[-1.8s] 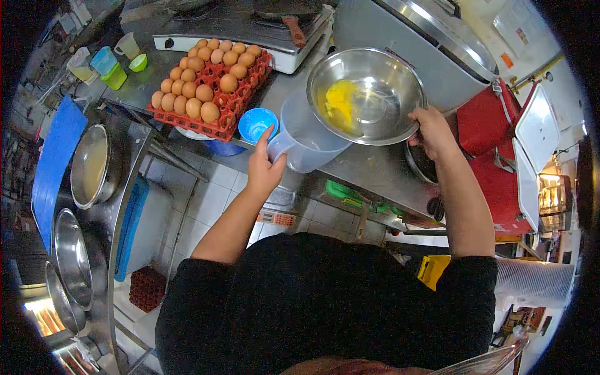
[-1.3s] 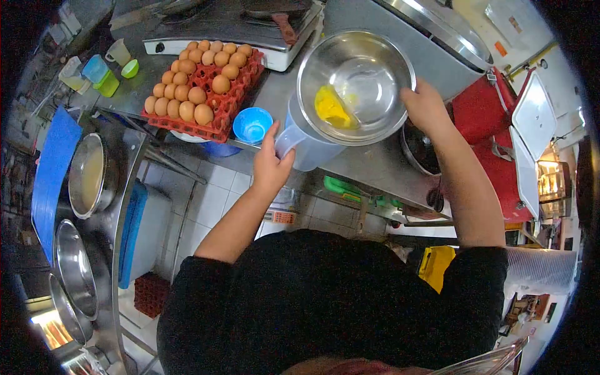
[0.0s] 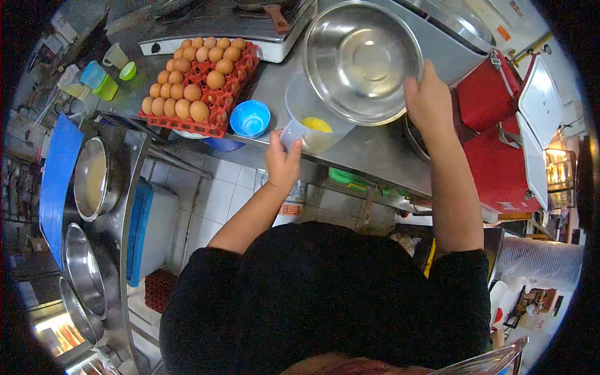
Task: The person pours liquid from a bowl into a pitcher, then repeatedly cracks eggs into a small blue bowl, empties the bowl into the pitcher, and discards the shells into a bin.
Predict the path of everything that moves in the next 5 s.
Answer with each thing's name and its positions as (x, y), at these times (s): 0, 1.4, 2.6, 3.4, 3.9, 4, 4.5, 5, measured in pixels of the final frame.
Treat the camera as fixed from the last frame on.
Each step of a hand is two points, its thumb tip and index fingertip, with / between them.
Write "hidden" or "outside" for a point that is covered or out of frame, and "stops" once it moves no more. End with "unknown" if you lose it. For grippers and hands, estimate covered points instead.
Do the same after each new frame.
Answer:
stainless steel mixing bowl: (363, 64) (379, 138) (388, 134) stops
clear plastic pitcher: (313, 118) (329, 92) stops
small blue bowl: (250, 119) (252, 116) (256, 135) (274, 120) stops
brown egg: (199, 111) (199, 111) (199, 111) (199, 111) (202, 109) (202, 109) (282, 149) (399, 198)
left hand: (300, 140)/(287, 130) (267, 134)/(244, 127) (264, 164)/(245, 158) (209, 116)/(184, 116) (213, 111)/(185, 105) (212, 109)/(187, 105) (293, 157)/(284, 140) (399, 200)/(395, 191)
right hand: (410, 77)/(420, 60) (403, 161)/(400, 158) (427, 171)/(419, 168) (424, 181)/(416, 178) (425, 192)/(420, 188) (430, 194)/(426, 189) (423, 195)/(425, 186) (395, 211)/(406, 188)

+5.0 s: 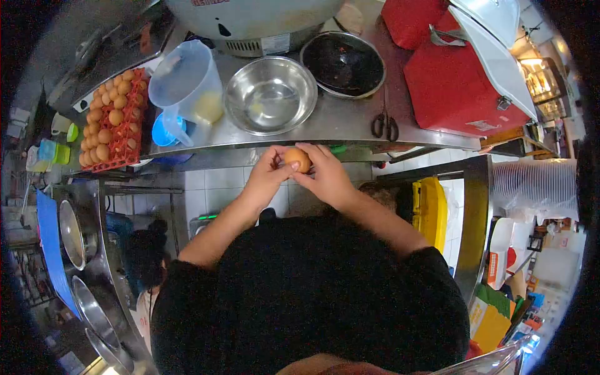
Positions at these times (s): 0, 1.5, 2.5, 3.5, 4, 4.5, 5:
small blue bowl: (168, 129) (168, 185) (319, 111) (319, 117) stops
brown egg: (295, 159) (282, 90) (367, 138) (374, 137) (360, 113) (319, 95) (316, 104)
left hand: (296, 162)/(292, 152) (161, 201)/(162, 198) (299, 123)/(287, 120) (275, 161)/(269, 145) (299, 135)/(298, 100) (317, 110)/(321, 81) (314, 118)/(319, 93)
right hand: (293, 176)/(301, 145) (283, 89)/(283, 84) (359, 142)/(374, 132) (362, 140)/(380, 128) (372, 104)/(357, 105) (329, 80)/(316, 88) (321, 102)/(318, 100)

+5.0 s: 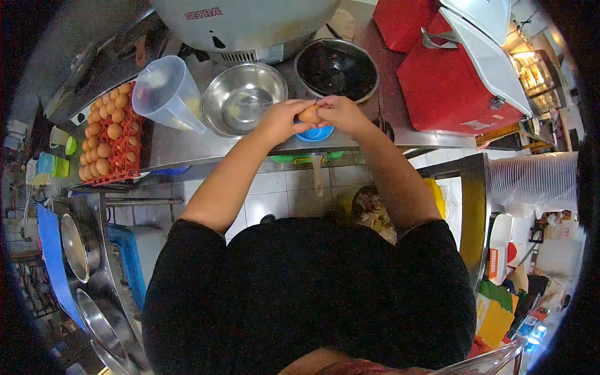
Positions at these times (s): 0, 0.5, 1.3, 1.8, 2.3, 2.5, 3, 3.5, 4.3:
brown egg: (310, 113) (310, 115) (311, 112) (311, 112) (312, 113) (313, 109) (315, 92) (331, 112) hidden
left hand: (309, 128)/(313, 102) (309, 125)/(313, 102) (311, 119)/(308, 105) (312, 119)/(308, 104) (309, 119)/(307, 104) (307, 118)/(311, 101) (304, 102)/(305, 78) (329, 119)/(327, 99) (302, 141)/(305, 129)
right hand: (316, 111)/(313, 109) (314, 113)/(312, 113) (314, 122)/(314, 106) (312, 123)/(313, 104) (317, 124)/(316, 103) (322, 121)/(318, 100) (328, 105)/(329, 84) (343, 112)/(333, 105) (386, 219)/(390, 215)

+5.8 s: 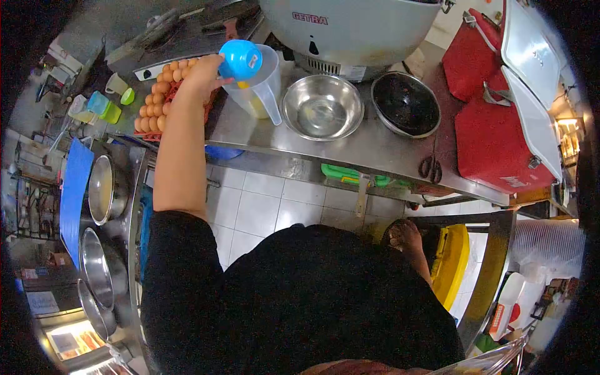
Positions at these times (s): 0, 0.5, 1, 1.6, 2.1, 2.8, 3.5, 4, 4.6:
small blue bowl: (240, 60) (246, 54) (381, 143) (376, 140) stops
brown egg: (186, 95) (186, 95) (186, 95) (186, 95) (185, 92) (338, 162) (412, 176) (414, 175) (394, 127)
left hand: (222, 54)/(226, 55) (230, 51)/(233, 55) (379, 168)/(379, 162) (224, 92)/(210, 86) (192, 96)/(178, 94) (344, 174)/(338, 155) (350, 177)/(353, 171) (348, 173)/(350, 167) (392, 136)/(403, 111)
right hand: (396, 236)/(400, 224) (410, 228)/(406, 223) (429, 207)/(425, 202) (415, 179)/(411, 176) (410, 161)/(406, 157) (346, 178)/(354, 146) (406, 177)/(423, 170) (407, 175)/(424, 170) (405, 115)/(390, 125)

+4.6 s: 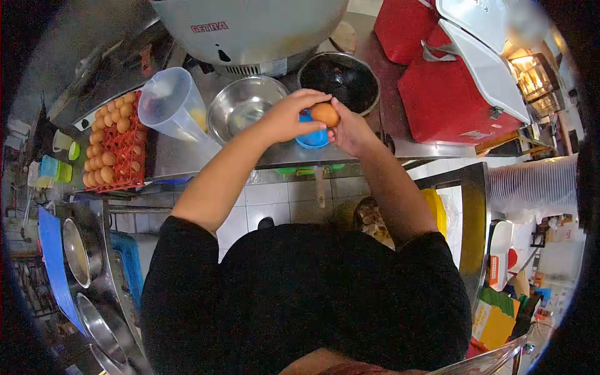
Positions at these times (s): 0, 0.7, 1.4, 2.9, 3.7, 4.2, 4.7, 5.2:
brown egg: (324, 115) (311, 117) (312, 120) stops
left hand: (322, 127)/(329, 97) (311, 122)/(307, 106) (309, 123)/(306, 114) (309, 123)/(309, 109) (311, 129)/(313, 111) stops
right hand: (334, 99)/(321, 114) (315, 124)/(314, 112) (311, 130)/(313, 116) (315, 127)/(317, 112) (314, 127)/(317, 113) (314, 128)/(318, 112) (314, 131)/(317, 112) (313, 133)/(316, 114)

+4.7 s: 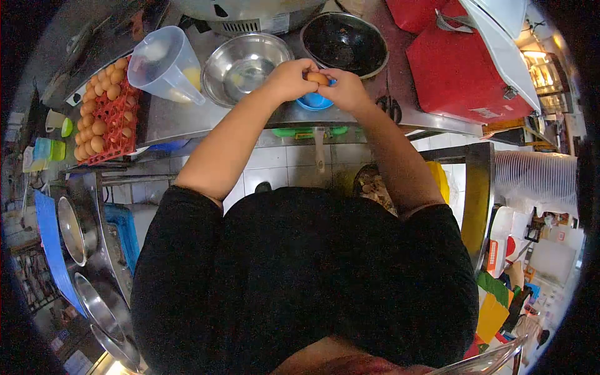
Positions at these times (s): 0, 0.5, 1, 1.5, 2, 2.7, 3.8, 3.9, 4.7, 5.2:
brown egg: (317, 79) (317, 79) (317, 79) (317, 79) (317, 79) (318, 81) (328, 68) (329, 69) (400, 186) hidden
left hand: (315, 87)/(315, 72) (314, 88)/(314, 72) (313, 88)/(313, 72) (315, 87)/(315, 70) (315, 87)/(314, 70) (308, 88)/(316, 73) (324, 69)/(322, 49) (327, 70)/(326, 52) (286, 115)/(284, 96) (255, 112)/(250, 95)
right hand: (316, 90)/(320, 70) (316, 91)/(320, 72) (317, 92)/(320, 73) (319, 93)/(320, 72) (319, 92)/(320, 72) (330, 90)/(325, 67) (337, 76)/(335, 64) (338, 75)/(334, 65) (403, 193)/(401, 184) (350, 120)/(359, 102)

